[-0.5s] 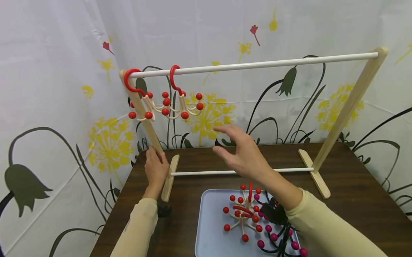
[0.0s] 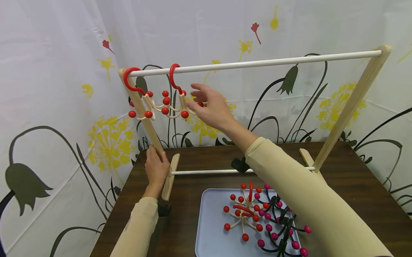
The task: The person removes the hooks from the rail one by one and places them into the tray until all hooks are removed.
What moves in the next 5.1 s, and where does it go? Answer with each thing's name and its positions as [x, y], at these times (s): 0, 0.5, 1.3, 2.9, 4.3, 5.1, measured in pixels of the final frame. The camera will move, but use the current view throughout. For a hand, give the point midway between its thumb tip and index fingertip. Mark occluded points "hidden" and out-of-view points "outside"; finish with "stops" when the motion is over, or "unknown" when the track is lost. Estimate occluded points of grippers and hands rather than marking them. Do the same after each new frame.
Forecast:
cream multi-prong hanger with red hook and balls: [182, 101] [183, 100] [206, 86] [244, 249] stops
right hand: [181, 96] [176, 102] [198, 93] [231, 252] [236, 244] [240, 216]

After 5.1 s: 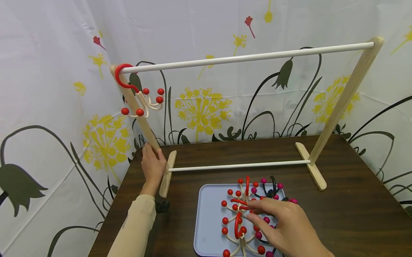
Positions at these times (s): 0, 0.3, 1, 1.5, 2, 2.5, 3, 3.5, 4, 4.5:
cream multi-prong hanger with red hook and balls: [140, 97] [140, 97] [140, 97] [145, 96] [144, 96] [159, 95] [170, 95] [166, 83] [171, 101] [191, 155]
right hand: [236, 211] [209, 177] [131, 119] [132, 110] [134, 105] [145, 98] [158, 91] [155, 82] [159, 103] [179, 155]

